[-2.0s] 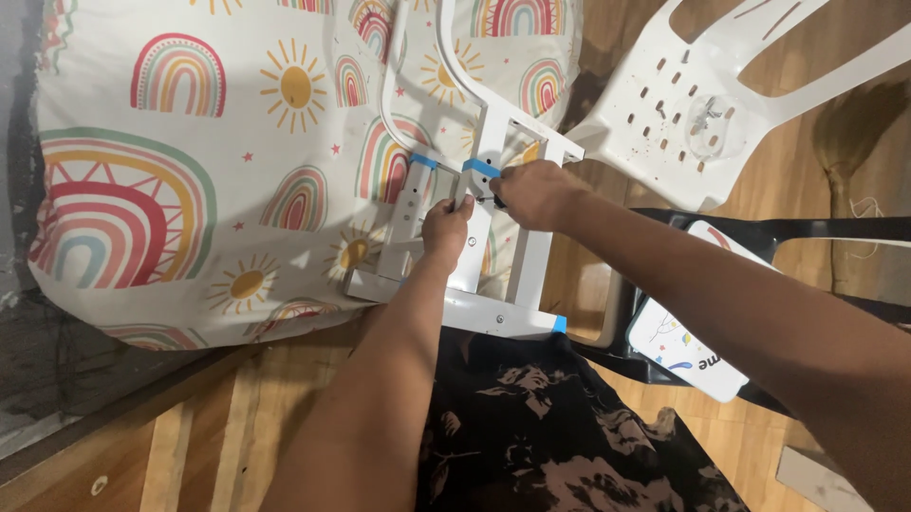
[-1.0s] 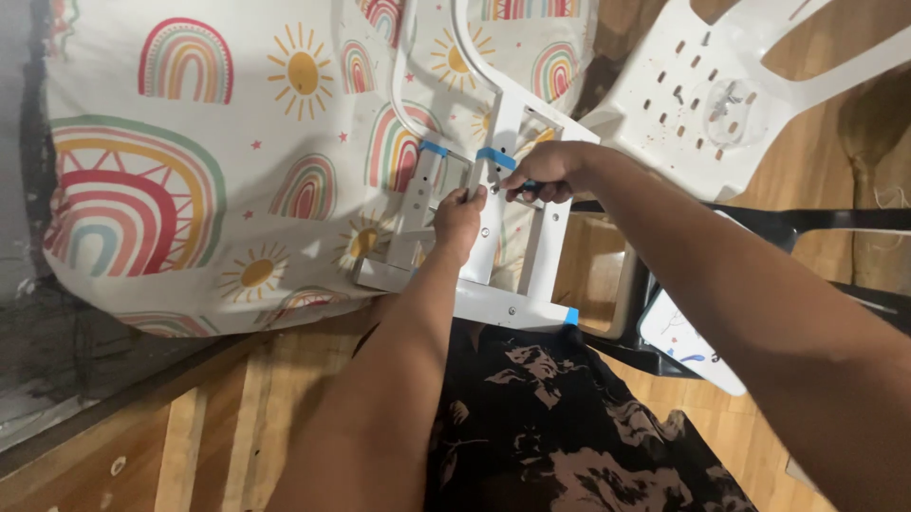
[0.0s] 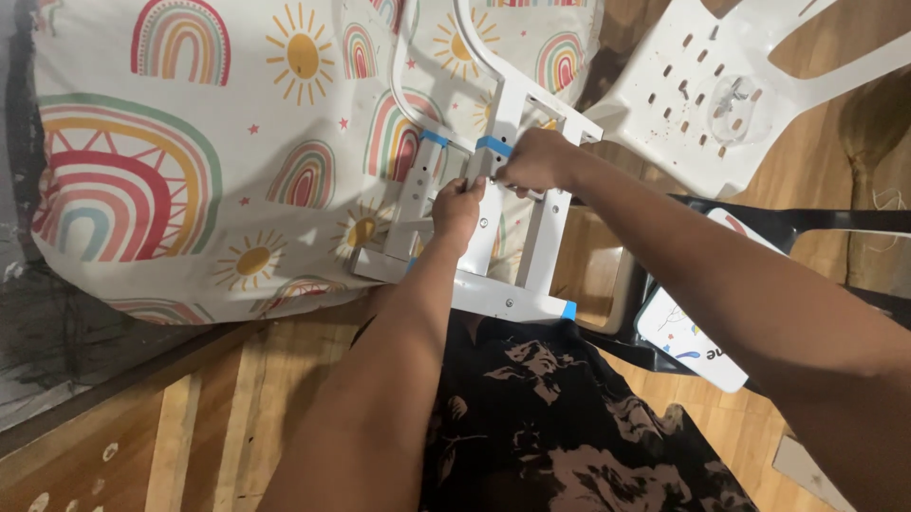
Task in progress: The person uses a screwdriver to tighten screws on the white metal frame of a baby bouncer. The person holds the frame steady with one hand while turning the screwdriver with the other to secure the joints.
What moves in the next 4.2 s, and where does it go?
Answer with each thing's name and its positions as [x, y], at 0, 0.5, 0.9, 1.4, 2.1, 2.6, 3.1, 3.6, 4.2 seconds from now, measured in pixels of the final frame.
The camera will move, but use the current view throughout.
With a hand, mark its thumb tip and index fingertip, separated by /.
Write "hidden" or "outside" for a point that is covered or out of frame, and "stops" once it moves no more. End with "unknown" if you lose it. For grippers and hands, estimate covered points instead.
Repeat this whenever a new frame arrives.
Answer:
black and blue screwdriver: [512, 181] [527, 178] [530, 176] [534, 173] [510, 175] [508, 177] [541, 175] [515, 178] [537, 186]
right hand: [505, 178]/[520, 191] [507, 184]/[508, 189] [526, 183]/[509, 184] [515, 168]/[514, 178] [510, 187]/[511, 178] [511, 189]/[513, 181] [528, 153]/[527, 168] [515, 185]/[518, 191] [522, 170]/[519, 183]

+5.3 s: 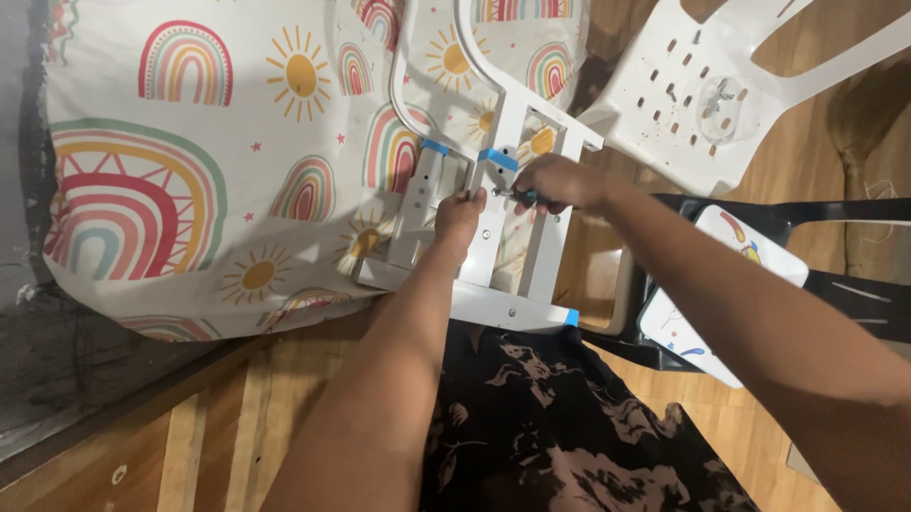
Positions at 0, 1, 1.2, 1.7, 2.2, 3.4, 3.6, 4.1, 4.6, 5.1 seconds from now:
right hand: [521, 184]/[514, 199] [523, 195]/[523, 189] [509, 194]/[515, 193] [529, 172]/[535, 179] [533, 162]/[545, 197] [521, 184]/[524, 192] [528, 195]/[532, 194] [521, 171]/[525, 174] [521, 175]/[535, 203] [529, 197]/[525, 179]

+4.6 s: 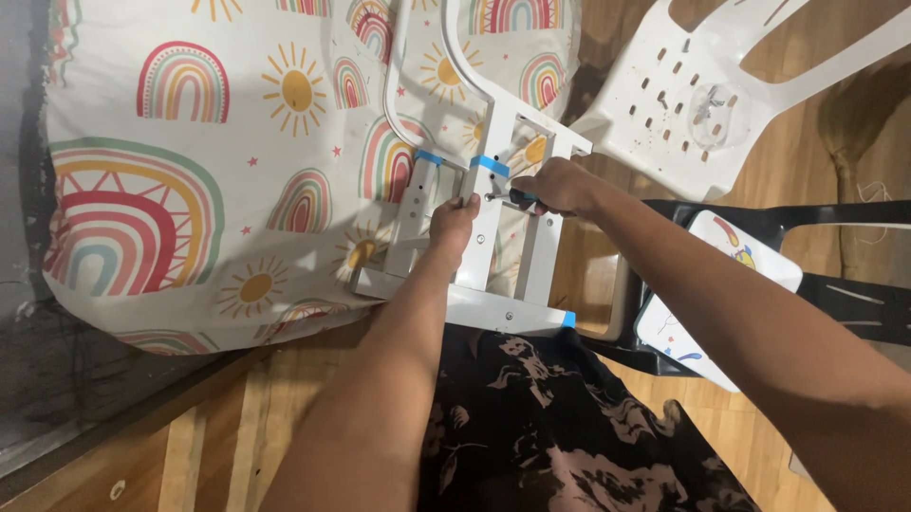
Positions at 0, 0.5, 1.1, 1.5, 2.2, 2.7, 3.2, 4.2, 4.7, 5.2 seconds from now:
black and blue screwdriver: [521, 196] [521, 191] [518, 196] [505, 191] [525, 196] [503, 195] [522, 201] [520, 193] [508, 185] [526, 178]
right hand: [516, 182]/[530, 209] [524, 203]/[519, 186] [512, 192]/[514, 199] [519, 204]/[509, 190] [507, 193]/[516, 206] [512, 206]/[518, 195] [508, 192]/[513, 203] [516, 175]/[525, 206] [514, 201]/[503, 181] [519, 178]/[525, 161]

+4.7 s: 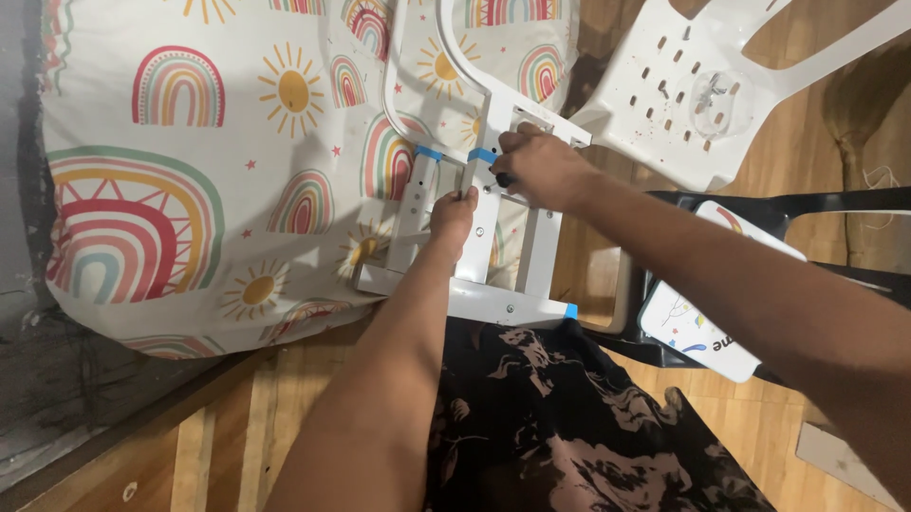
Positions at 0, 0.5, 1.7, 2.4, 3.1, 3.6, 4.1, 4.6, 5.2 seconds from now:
black and blue screwdriver: [505, 178] [523, 171] [523, 176] [526, 179] [536, 181] [545, 168] [526, 186] [515, 189] [526, 181]
white metal frame with blue caps: [484, 222] [484, 227] [488, 224] [489, 225] [485, 227] [480, 222] [481, 206] [485, 179] [513, 167]
right hand: [512, 194]/[500, 174] [516, 171]/[522, 153] [533, 166]/[534, 160] [539, 165]/[542, 163] [558, 147]/[550, 141] [553, 153]/[553, 144] [494, 186]/[505, 183] [491, 188]/[501, 183] [495, 173]/[506, 172]

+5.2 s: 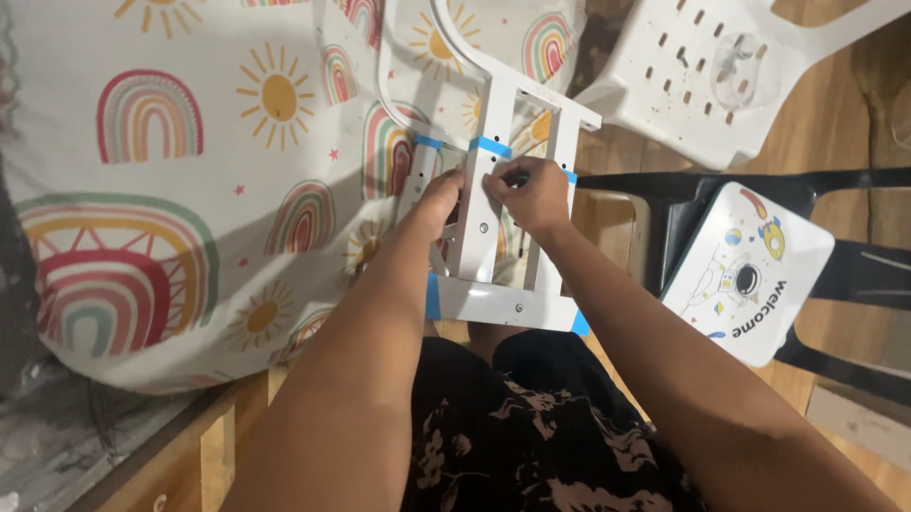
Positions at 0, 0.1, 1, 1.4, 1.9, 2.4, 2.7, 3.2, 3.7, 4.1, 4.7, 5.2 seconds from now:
black and blue screwdriver: [518, 185] [521, 184] [528, 186] [515, 180] [515, 183] [519, 173] [536, 154] [561, 173] [569, 173] [591, 193] [699, 155] [664, 223]
white metal frame with blue caps: [487, 218] [491, 212] [474, 164] [452, 139] [435, 138] [438, 149] [443, 154] [513, 75] stops
small silver screw: hidden hidden [488, 177] [487, 179] [482, 180] [486, 178] [503, 149] [519, 138] hidden hidden hidden hidden
left hand: [459, 167]/[471, 177] [460, 166]/[477, 178] [463, 158]/[471, 171] [479, 164]/[477, 182] [475, 163]/[469, 185] [476, 169]/[471, 187] [461, 168]/[449, 171] [482, 95]/[527, 112] [523, 109]/[549, 131] [506, 120]/[552, 141] [599, 150]/[642, 163] [568, 167]/[594, 179]
right hand: [484, 178]/[497, 174] [485, 180]/[497, 175] [491, 170]/[500, 173] [484, 178]/[489, 169] [478, 180]/[488, 167] [485, 181]/[488, 166] [505, 154]/[510, 143] [540, 136]/[537, 131] [546, 141]/[552, 134] [620, 143]/[613, 145] [726, 116]/[723, 114] [684, 188]/[674, 187]

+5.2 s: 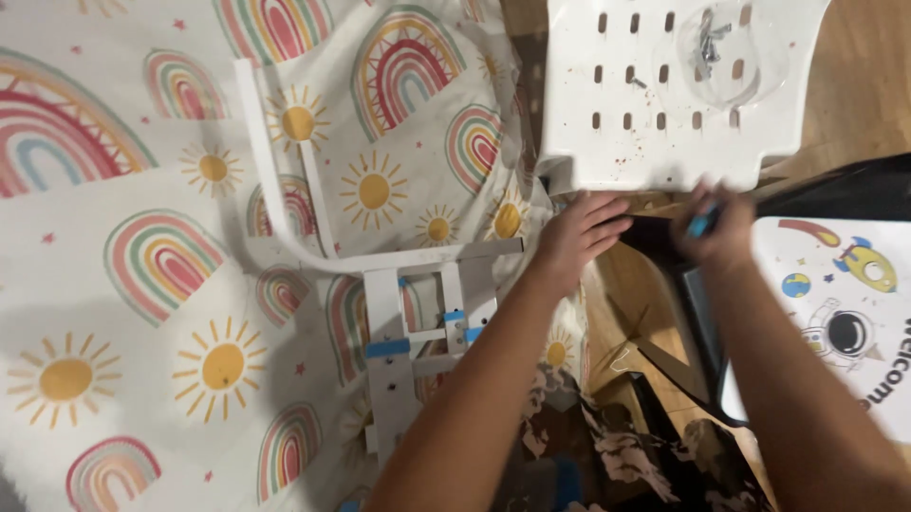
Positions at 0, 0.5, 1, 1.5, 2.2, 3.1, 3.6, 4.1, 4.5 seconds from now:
black and blue screwdriver: [703, 222] [577, 297] [590, 204] [571, 243] [570, 265] [589, 224] [572, 225] [536, 215] hidden
white metal frame with blue caps: [406, 391] [484, 265] [469, 239] [468, 252] [493, 290] [509, 294] [515, 292] [511, 287] [506, 289]
left hand: [581, 193]/[613, 197] [500, 264]/[507, 257] [519, 230]/[513, 221] [525, 269]/[520, 262] [539, 185]/[516, 189] [536, 194]/[517, 197] [536, 196]/[519, 198] [524, 200]/[526, 202] [525, 195]/[520, 206]
right hand: [719, 182]/[707, 183] [572, 261]/[563, 257] [602, 201]/[603, 191] [574, 206]/[566, 219] [539, 258]/[549, 257] [586, 228]/[591, 213] [573, 231]/[574, 213] [533, 229]/[553, 212] [543, 231]/[562, 233]

